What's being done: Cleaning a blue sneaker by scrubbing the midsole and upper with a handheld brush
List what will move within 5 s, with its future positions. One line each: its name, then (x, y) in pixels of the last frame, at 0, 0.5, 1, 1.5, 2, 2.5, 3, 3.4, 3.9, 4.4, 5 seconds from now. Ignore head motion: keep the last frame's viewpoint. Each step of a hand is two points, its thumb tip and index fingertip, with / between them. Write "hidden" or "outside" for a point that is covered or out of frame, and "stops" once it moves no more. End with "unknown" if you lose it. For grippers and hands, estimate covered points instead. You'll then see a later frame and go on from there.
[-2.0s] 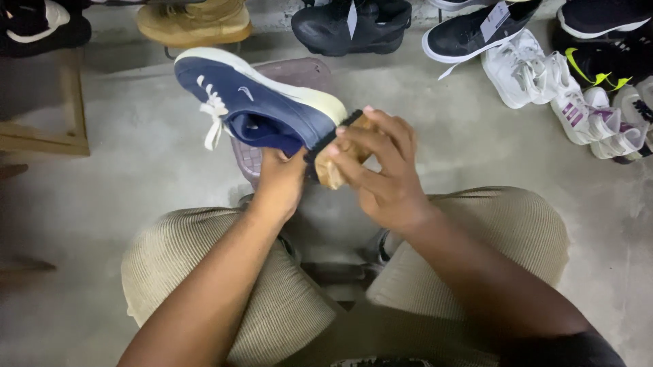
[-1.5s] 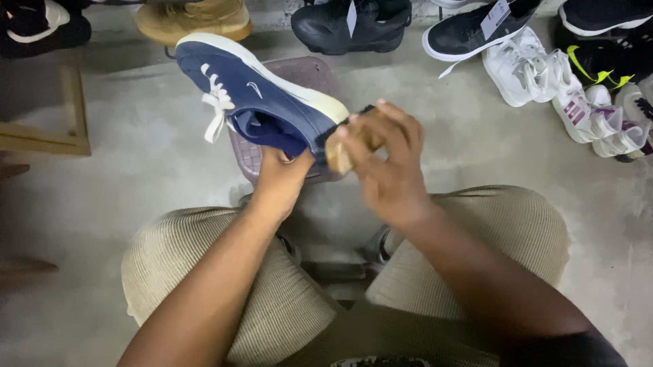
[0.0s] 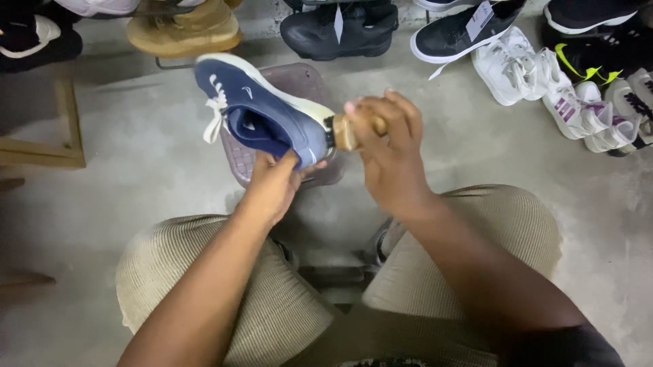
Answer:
blue sneaker with white sole: (265, 109) (279, 136) (278, 146) (276, 138) (275, 131) (275, 130) (274, 122) (259, 114) (276, 144) (309, 178) (313, 163)
wooden shoe brush with black bristles: (354, 129) (346, 137) (321, 153) (320, 152) (340, 137) (349, 131) (373, 117) (338, 164) (345, 150) (344, 140) (356, 134)
left hand: (309, 146)/(299, 123) (296, 142)/(314, 150) (294, 141)/(316, 153) (294, 142)/(311, 151) (295, 141)/(310, 147) (277, 137)/(310, 136) (296, 141)/(321, 139) (293, 152)/(303, 156) (293, 156)/(304, 174) (309, 197)/(318, 256) (300, 151)/(304, 171)
right hand: (355, 133)/(347, 107) (338, 150)/(323, 148) (321, 175)/(305, 172) (320, 168)/(297, 167) (339, 150)/(323, 136) (345, 147)/(342, 113) (387, 116)/(394, 75) (333, 186)/(330, 168) (348, 163)/(352, 121) (321, 197)/(343, 89) (325, 159)/(381, 82)

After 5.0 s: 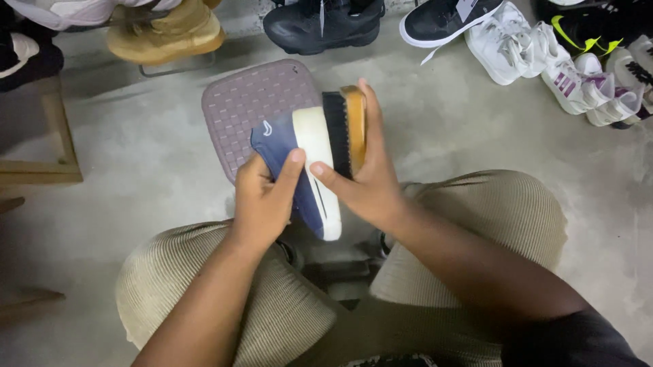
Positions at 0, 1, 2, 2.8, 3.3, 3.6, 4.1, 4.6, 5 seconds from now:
blue sneaker with white sole: (303, 166) (279, 174) (261, 165) (265, 163) (269, 168) (270, 166) (273, 160) (272, 154) (276, 156)
wooden shoe brush with black bristles: (345, 133) (316, 149) (300, 200) (304, 199) (311, 177) (302, 207) (313, 172) (331, 147) (339, 136)
left hand: (289, 154)/(295, 174) (253, 139)/(270, 149) (234, 133)/(253, 148) (239, 139)/(257, 159) (246, 139)/(261, 158) (247, 138)/(268, 162) (256, 153)/(275, 172) (259, 149)/(272, 174) (287, 159)/(288, 177)
right hand: (315, 161)/(368, 77) (316, 168)/(304, 127) (295, 203)/(280, 211) (299, 211)/(287, 209) (308, 189)/(299, 186) (295, 221)/(280, 220) (307, 198)/(295, 190) (318, 169)/(313, 151) (325, 159)/(324, 138)

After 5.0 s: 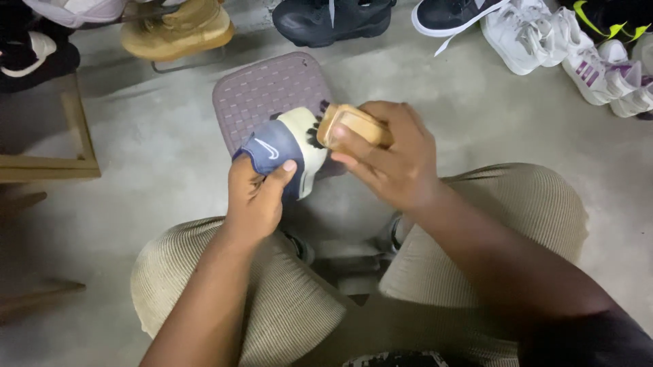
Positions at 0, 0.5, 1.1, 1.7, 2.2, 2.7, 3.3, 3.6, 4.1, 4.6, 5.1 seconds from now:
blue sneaker with white sole: (286, 149) (289, 151) (285, 158) (279, 169) (279, 165) (284, 170) (288, 179) (294, 172) (294, 158) (289, 172) (292, 156)
wooden shoe brush with black bristles: (349, 128) (349, 138) (341, 167) (352, 137) (352, 152) (349, 168) (350, 150) (338, 163) (323, 162) (321, 151) (324, 151)
left hand: (296, 152)/(298, 170) (277, 144)/(304, 165) (273, 155)/(279, 175) (283, 175)/(287, 181) (291, 191)/(285, 193) (302, 186)/(302, 185) (277, 184)/(287, 202) (257, 132)/(304, 162) (256, 133)/(312, 129) (261, 131)/(309, 135) (276, 140)/(303, 151)
right hand: (335, 152)/(333, 130) (338, 164)/(337, 142) (333, 184)/(325, 172) (345, 150)/(336, 128) (343, 163)/(334, 127) (338, 188)/(326, 157) (345, 157)/(331, 127) (333, 181)/(331, 161) (312, 174)/(296, 166) (310, 168)/(295, 160) (321, 171)/(304, 166)

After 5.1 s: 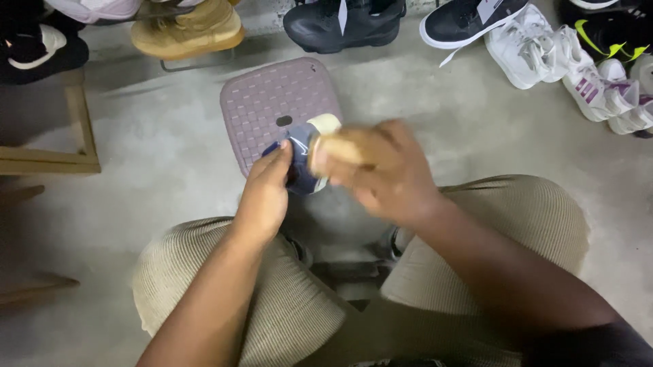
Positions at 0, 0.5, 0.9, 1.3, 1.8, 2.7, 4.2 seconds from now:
blue sneaker with white sole: (302, 157) (307, 158) (309, 147) (305, 160) (294, 159) (305, 199) (304, 203)
wooden shoe brush with black bristles: (339, 154) (339, 150) (334, 170) (343, 162) (338, 175) (336, 200) (338, 190)
left hand: (287, 140)/(312, 153) (301, 128)/(329, 131) (286, 132)/(315, 150) (286, 130)/(317, 149) (264, 140)/(302, 155) (250, 166)/(300, 206) (269, 129)/(331, 173)
right hand: (334, 173)/(318, 167) (325, 175)/(342, 166) (329, 180)/(326, 168) (327, 180)/(328, 162) (327, 190)/(312, 179) (331, 211)/(324, 200) (327, 205)/(316, 197)

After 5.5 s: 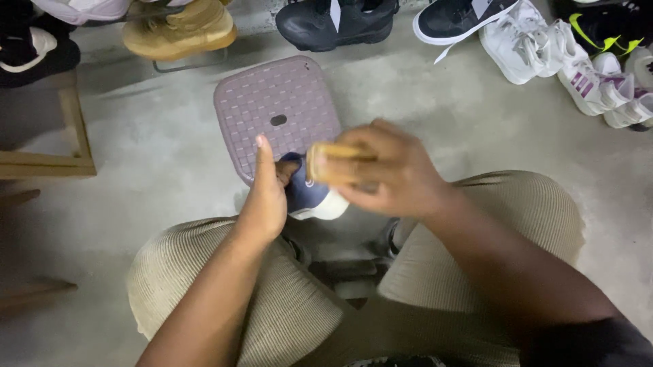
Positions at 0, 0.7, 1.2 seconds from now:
blue sneaker with white sole: (307, 190) (295, 197) (293, 203)
left hand: (272, 130)/(336, 170) (226, 177)/(276, 188) (226, 180)/(276, 197)
right hand: (328, 180)/(319, 168) (323, 188)/(322, 162) (332, 196)/(330, 173)

